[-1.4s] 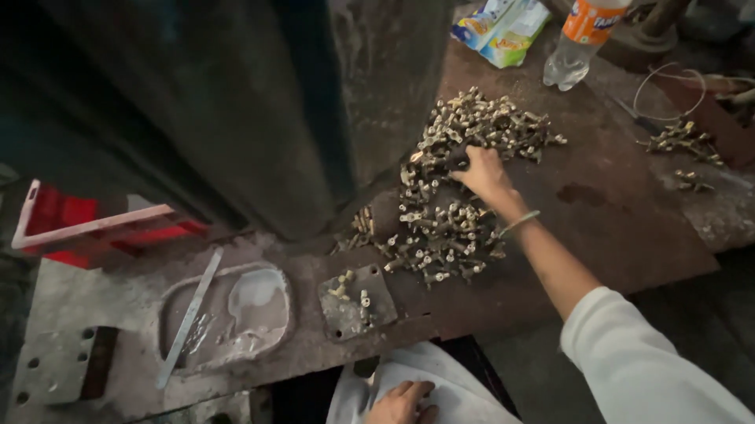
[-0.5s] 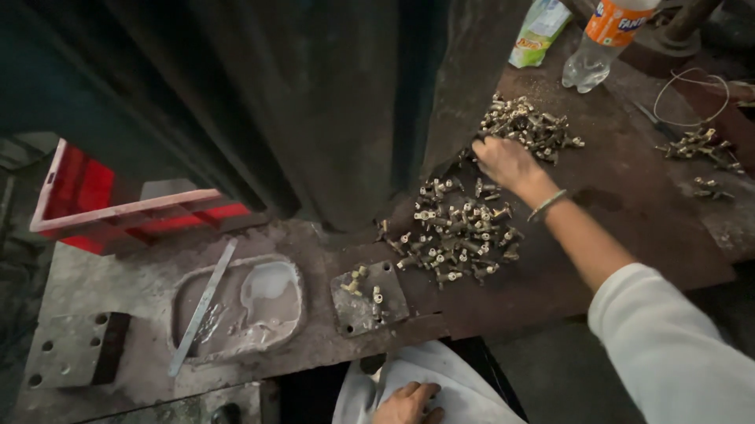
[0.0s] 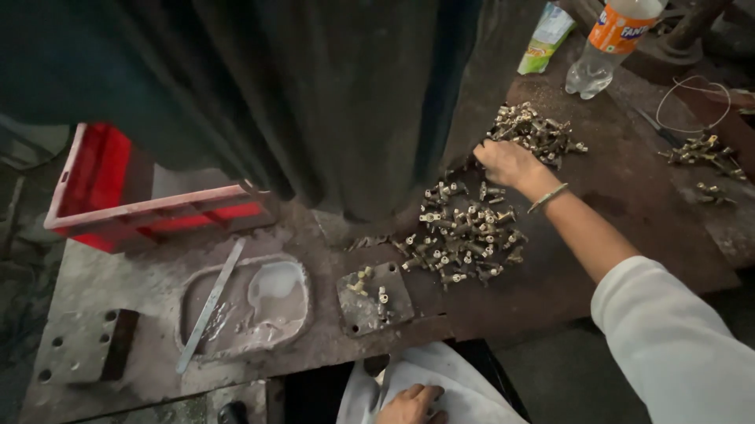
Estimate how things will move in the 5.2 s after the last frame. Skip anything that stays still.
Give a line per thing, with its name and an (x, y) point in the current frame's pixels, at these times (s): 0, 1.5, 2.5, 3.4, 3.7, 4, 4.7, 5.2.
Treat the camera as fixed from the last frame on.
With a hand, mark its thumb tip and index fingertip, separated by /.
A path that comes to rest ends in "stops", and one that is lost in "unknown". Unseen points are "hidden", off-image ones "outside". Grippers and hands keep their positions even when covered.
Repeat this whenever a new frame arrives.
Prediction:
dark holder block: (478, 153) (536, 167) (497, 178) (464, 160) (510, 152) (513, 168) (502, 182) (467, 209)
right hand: (490, 171)/(484, 157) (514, 189)/(517, 180) (502, 168)/(499, 175) (468, 178)/(472, 169) (497, 154)/(494, 155) (506, 157)/(508, 169) (510, 168)/(499, 180) (490, 188)/(463, 202)

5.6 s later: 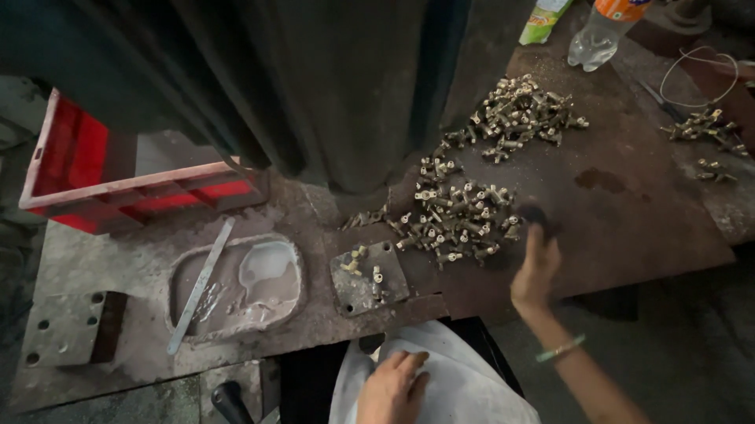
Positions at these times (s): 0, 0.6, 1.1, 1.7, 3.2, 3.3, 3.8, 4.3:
dark holder block: (533, 221) (539, 253) (528, 254) (487, 263) (340, 197) (345, 199) (335, 215) (334, 216)
brass valve fitting: (377, 279) (377, 279) (377, 279) (377, 279) (364, 211) (357, 207) (362, 216) (357, 211)
left hand: (426, 383)/(427, 363) (434, 392)/(434, 368) (422, 393)/(420, 370) (423, 394)/(421, 373) (408, 320)/(400, 288) (429, 287)/(424, 247) (427, 260)/(422, 248) (419, 325)/(414, 299)
right hand: (534, 227)/(519, 213) (512, 259)/(544, 241) (500, 259)/(520, 245) (465, 266)/(473, 265) (328, 205)/(339, 211) (330, 201)/(343, 218) (325, 228)/(348, 240) (325, 242)/(366, 248)

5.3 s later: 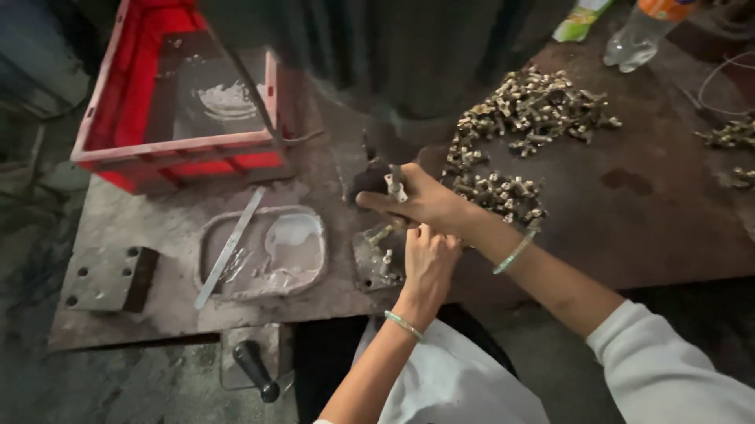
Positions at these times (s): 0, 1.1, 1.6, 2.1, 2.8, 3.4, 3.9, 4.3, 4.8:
dark holder block: (373, 184) (375, 178) (367, 183) (370, 183) (377, 181) (375, 182) (389, 217) (400, 243) (377, 193)
brass T-shaped key: (379, 236) (379, 236) (379, 236) (379, 236) (360, 266) (379, 180) (376, 237) stops
brass valve fitting: (396, 187) (405, 188) (397, 192) (399, 191) (400, 194) (408, 190) (400, 250) (180, 78) hidden
brass valve fitting: (387, 260) (387, 260) (387, 260) (387, 260) (387, 260) hidden hidden hidden (396, 197)
left hand: (447, 246)/(446, 241) (300, 268)/(302, 258) (369, 304)/(363, 293) (368, 281)/(360, 274) (365, 276)/(356, 259) (351, 220)/(330, 188) (393, 272)/(385, 258) (314, 238)/(303, 217) (388, 244)/(353, 207)
right hand: (359, 202)/(387, 213) (363, 179)/(369, 188) (356, 183)/(367, 194) (360, 182)/(374, 199) (360, 184)/(378, 211) (380, 197)/(374, 193) (417, 277)/(413, 249) (406, 262)/(403, 254) (371, 203)/(371, 199)

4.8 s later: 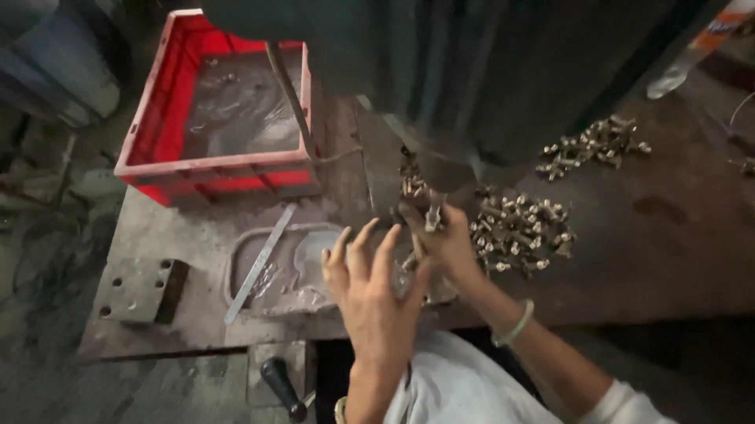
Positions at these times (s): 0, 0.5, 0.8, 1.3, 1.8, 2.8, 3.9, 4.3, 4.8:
dark holder block: (413, 211) (427, 197) (415, 200) (409, 219) (415, 218) (426, 187) (405, 200) stops
brass T-shaped key: (411, 256) (411, 256) (411, 256) (411, 256) (411, 256) (411, 256) (411, 256) (411, 256) (403, 272)
brass valve fitting: (434, 217) (438, 215) (436, 216) (430, 211) (435, 206) (444, 203) (429, 210) stops
brass valve fitting: hidden hidden hidden (483, 371) (470, 288) hidden (416, 273) stops
left hand: (431, 266)/(397, 228) (489, 271)/(489, 240) (508, 242)/(496, 227) (477, 344)/(481, 346) (452, 310)/(465, 278) (359, 307)/(365, 287) (418, 314)/(411, 304) (407, 298)/(397, 293) (406, 264)/(400, 248)
right hand: (407, 220)/(407, 217) (407, 197)/(413, 232) (396, 208)/(418, 253) (404, 237)/(434, 244) (406, 233)/(431, 239) (410, 194)/(419, 217) (396, 202)/(399, 214) (397, 201)/(408, 217) (400, 198)/(413, 218)

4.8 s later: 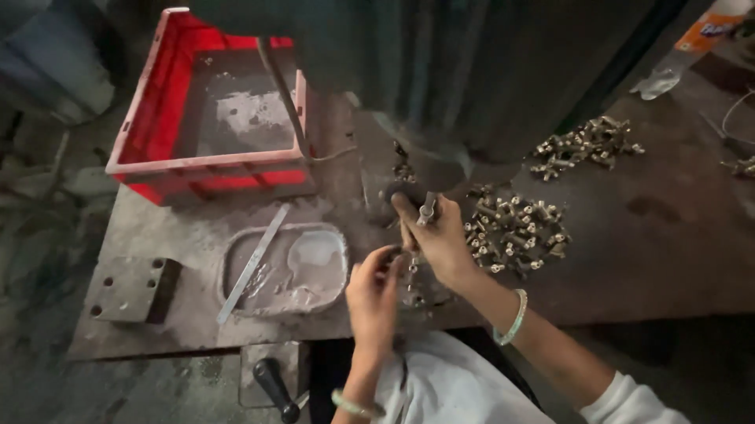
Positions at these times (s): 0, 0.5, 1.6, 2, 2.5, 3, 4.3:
dark holder block: (405, 198) (408, 195) (432, 267) (436, 261) (416, 206) (413, 210) (405, 224)
brass T-shaped key: (400, 276) (392, 290) (401, 260) stops
brass valve fitting: (427, 211) (429, 209) (391, 342) hidden hidden hidden hidden
brass valve fitting: (413, 269) (413, 269) (413, 269) (423, 242) (436, 208) (438, 214) (443, 215)
left hand: (403, 266)/(397, 251) (390, 298)/(381, 276) (384, 347)/(383, 334) (415, 278)/(403, 261) (408, 276)/(387, 249) (449, 329)/(443, 298) (452, 299)/(460, 283)
right hand: (397, 201)/(410, 220) (399, 203)/(409, 223) (454, 312)/(450, 292) (430, 280)/(430, 265) (404, 209)/(417, 225) (406, 211)/(415, 222) (402, 242)/(427, 248)

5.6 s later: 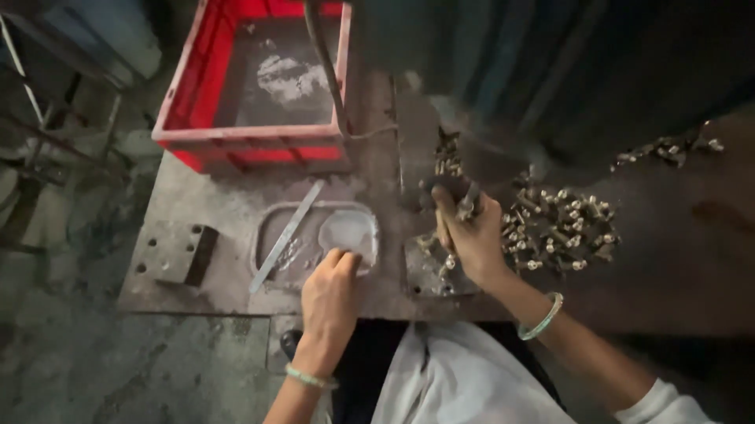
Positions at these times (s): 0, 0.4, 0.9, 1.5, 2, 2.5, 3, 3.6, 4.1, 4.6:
dark holder block: (446, 191) (445, 189) (439, 190) (448, 187) (448, 190) (445, 197) (444, 206) (448, 235) (451, 256) (447, 233)
brass T-shaped key: (426, 244) (426, 244) (426, 244) (418, 256) (412, 266) (414, 264) hidden hidden (428, 249) hidden
brass valve fitting: (468, 204) (467, 204) (462, 202) (468, 199) (468, 204) (467, 207) (465, 210) (484, 219) (320, 135) hidden
left hand: (352, 277)/(359, 263) (355, 270)/(358, 260) (430, 299)/(426, 289) (435, 251)/(428, 232) (417, 278)/(411, 258) (417, 277)/(400, 248) (418, 249)/(414, 218) (421, 255)/(424, 235) (331, 233)/(323, 203) (463, 264)/(449, 230)
right hand: (435, 194)/(439, 213) (436, 190)/(434, 201) (426, 192)/(434, 209) (428, 197)/(438, 217) (434, 195)/(441, 219) (432, 194)/(446, 224) (438, 227)/(432, 213) (471, 246)/(481, 226) (472, 291)/(463, 278) (446, 249)/(440, 231)

